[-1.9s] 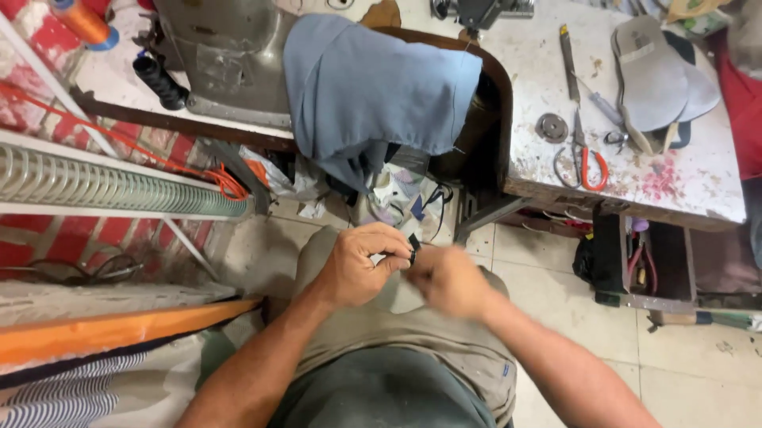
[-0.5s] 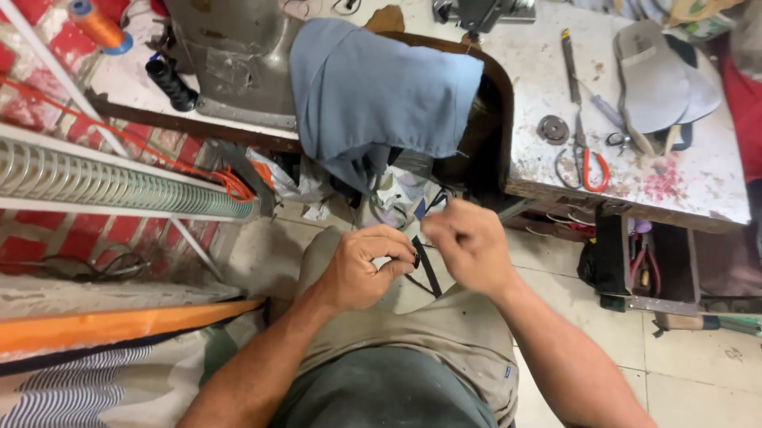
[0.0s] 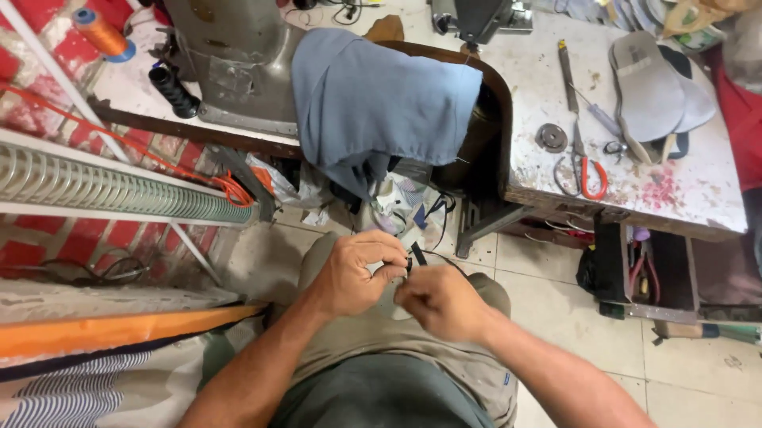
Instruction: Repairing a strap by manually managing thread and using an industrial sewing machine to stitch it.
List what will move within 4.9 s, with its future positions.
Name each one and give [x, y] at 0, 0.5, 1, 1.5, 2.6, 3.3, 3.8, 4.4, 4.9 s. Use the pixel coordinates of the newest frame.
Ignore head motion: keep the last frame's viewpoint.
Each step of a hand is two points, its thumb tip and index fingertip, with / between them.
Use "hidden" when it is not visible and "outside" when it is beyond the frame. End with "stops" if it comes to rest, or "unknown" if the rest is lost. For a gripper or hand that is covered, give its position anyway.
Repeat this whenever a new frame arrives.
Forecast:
small metal bobbin with black thread: [408, 264] [413, 264] [416, 263] [418, 264] [415, 270] [417, 275] [419, 273] [423, 272] [411, 269]
left hand: [406, 265]/[407, 266] [412, 267]/[411, 268] [413, 264]/[414, 267] [417, 266]/[414, 266] [415, 270]/[412, 270] [416, 275]/[413, 277] [419, 274]/[416, 274] [422, 273]/[421, 276] [410, 267]/[411, 268]
right hand: [401, 297]/[396, 302] [422, 275]/[413, 281] [423, 263]/[417, 274] [425, 232]/[416, 238] [438, 250]/[424, 257] [425, 248]/[417, 259] [446, 249]/[436, 259] [426, 239]/[430, 251] [406, 300]/[397, 306]

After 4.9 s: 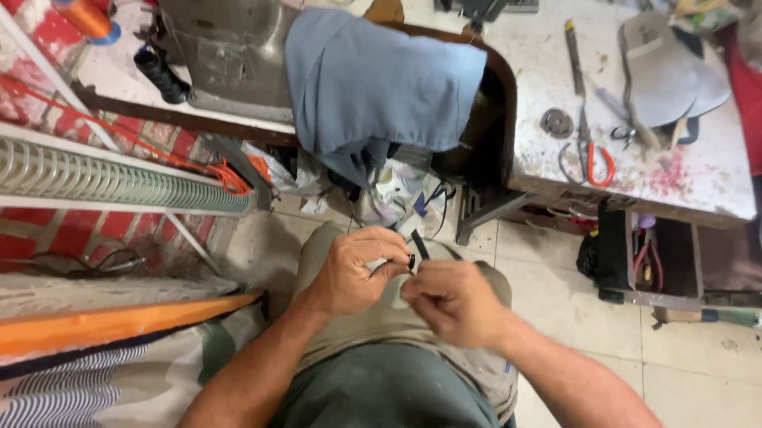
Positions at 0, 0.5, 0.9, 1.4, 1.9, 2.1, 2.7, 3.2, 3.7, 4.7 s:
right hand: [406, 292]/[397, 299] [420, 269]/[414, 275] [423, 269]/[413, 279] [404, 294]/[399, 295] [422, 258]/[414, 270] [400, 288]/[391, 292] [407, 282]/[398, 288] [405, 287]/[398, 293] [408, 287]/[402, 288] [407, 280]/[401, 283]

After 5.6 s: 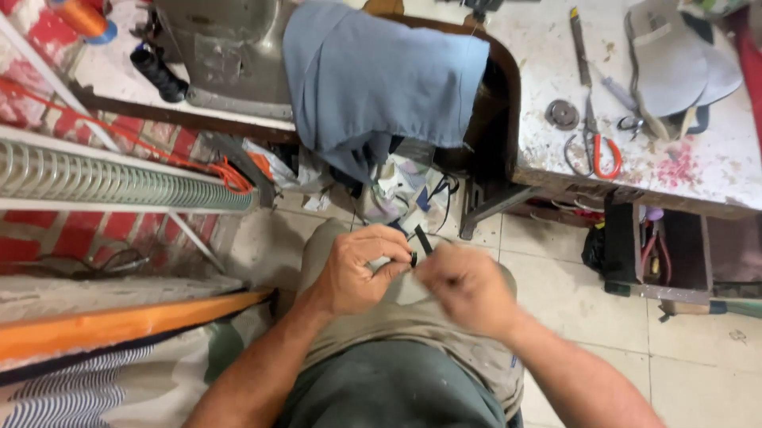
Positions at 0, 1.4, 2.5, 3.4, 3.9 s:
small metal bobbin with black thread: [413, 259] [416, 258] [441, 285] [434, 270] [431, 263]
left hand: [410, 259]/[411, 260] [411, 259]/[412, 264] [436, 283]/[441, 280] [428, 276]/[428, 271] [427, 268]/[430, 262]
right hand: [423, 274]/[414, 279] [420, 268]/[414, 274] [446, 298]/[454, 298] [433, 307]/[432, 308] [421, 291]/[427, 295]

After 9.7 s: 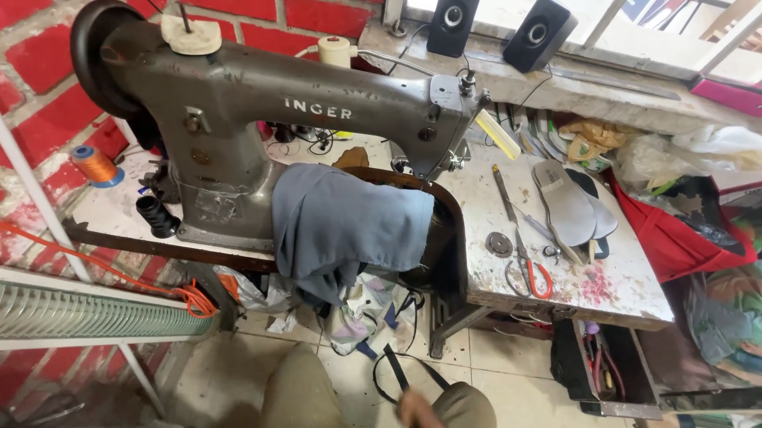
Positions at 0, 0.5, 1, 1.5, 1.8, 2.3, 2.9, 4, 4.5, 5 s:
small metal bobbin with black thread: hidden hidden hidden hidden [391, 414] [390, 383] [382, 380] [394, 378] [398, 377] [402, 380]
right hand: [393, 379]/[393, 389] [414, 212]/[421, 208] [423, 257]/[418, 272] [376, 375]/[357, 349] [396, 403]/[368, 388] [390, 349]/[385, 349] [373, 420]/[373, 422] [413, 375]/[402, 384] [413, 386]/[401, 396] [401, 410]/[394, 415]

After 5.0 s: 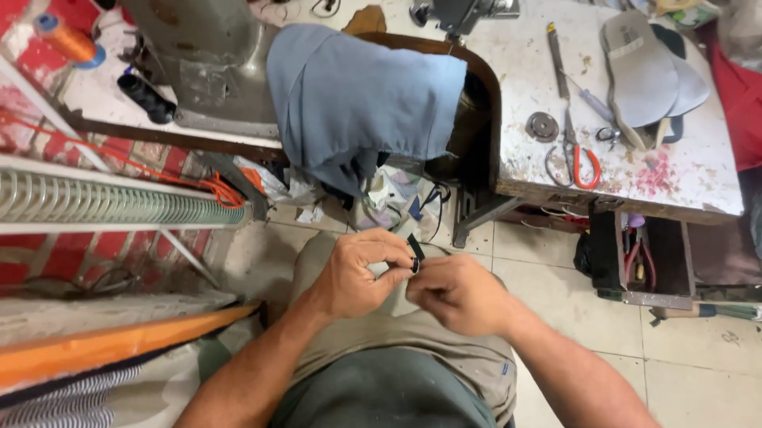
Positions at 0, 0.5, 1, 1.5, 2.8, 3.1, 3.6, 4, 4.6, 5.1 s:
small metal bobbin with black thread: [414, 265] [417, 265] [418, 271] [412, 271] [399, 272] stops
left hand: [411, 267]/[414, 266] [415, 270]/[416, 268] [415, 273]/[416, 271] [408, 272]/[409, 272] [395, 274]/[398, 275] [397, 273]/[398, 274] stops
right hand: [413, 292]/[406, 297] [419, 277]/[418, 285] [428, 236]/[422, 245] [424, 284]/[414, 291] [408, 298]/[393, 306] [404, 287]/[397, 297] [405, 288]/[401, 289] [412, 285]/[402, 293] [426, 258]/[412, 266] [419, 282]/[410, 288]

